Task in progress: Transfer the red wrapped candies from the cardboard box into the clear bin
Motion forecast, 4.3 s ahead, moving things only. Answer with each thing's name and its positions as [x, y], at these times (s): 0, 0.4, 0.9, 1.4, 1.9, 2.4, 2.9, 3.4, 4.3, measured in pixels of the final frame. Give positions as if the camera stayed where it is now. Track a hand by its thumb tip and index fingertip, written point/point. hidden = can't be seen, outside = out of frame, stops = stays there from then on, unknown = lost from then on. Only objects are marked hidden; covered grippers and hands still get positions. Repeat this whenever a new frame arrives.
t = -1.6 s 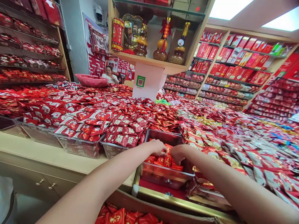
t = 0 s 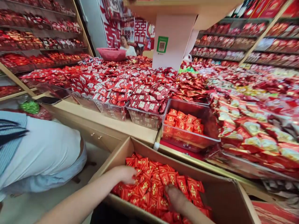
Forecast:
red wrapped candy: hidden hidden [158, 169] [172, 161] [175, 109] [171, 111] stops
left hand: [134, 184]/[137, 179] [139, 178]/[139, 174] [155, 174]/[155, 172] [167, 157]/[168, 162] [162, 120]/[166, 119] [165, 122]/[168, 123] [165, 120]/[170, 123] [150, 159]/[156, 159] [157, 185]/[162, 162]
right hand: [171, 209]/[165, 198] [167, 190]/[170, 182] [156, 180]/[151, 179] [171, 164]/[167, 159] [173, 106]/[175, 109] [170, 115]/[171, 112] [173, 109]/[173, 110] [176, 176]/[173, 178] [162, 174]/[165, 179]

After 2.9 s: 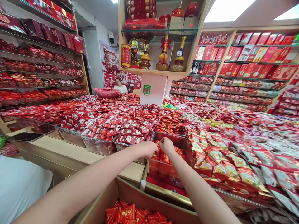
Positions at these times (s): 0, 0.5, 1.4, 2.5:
red wrapped candy: hidden hidden outside [166, 147]
left hand: [152, 155]/[157, 157] [138, 204]/[144, 204] outside/[152, 208] outside
right hand: [159, 142]/[160, 143] outside outside [164, 148]/[166, 150]

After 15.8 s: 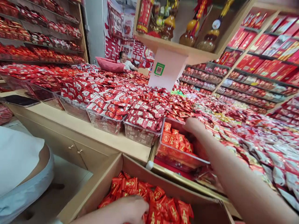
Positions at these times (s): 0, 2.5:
left hand: outside/[145, 219] [164, 222]/[161, 188]

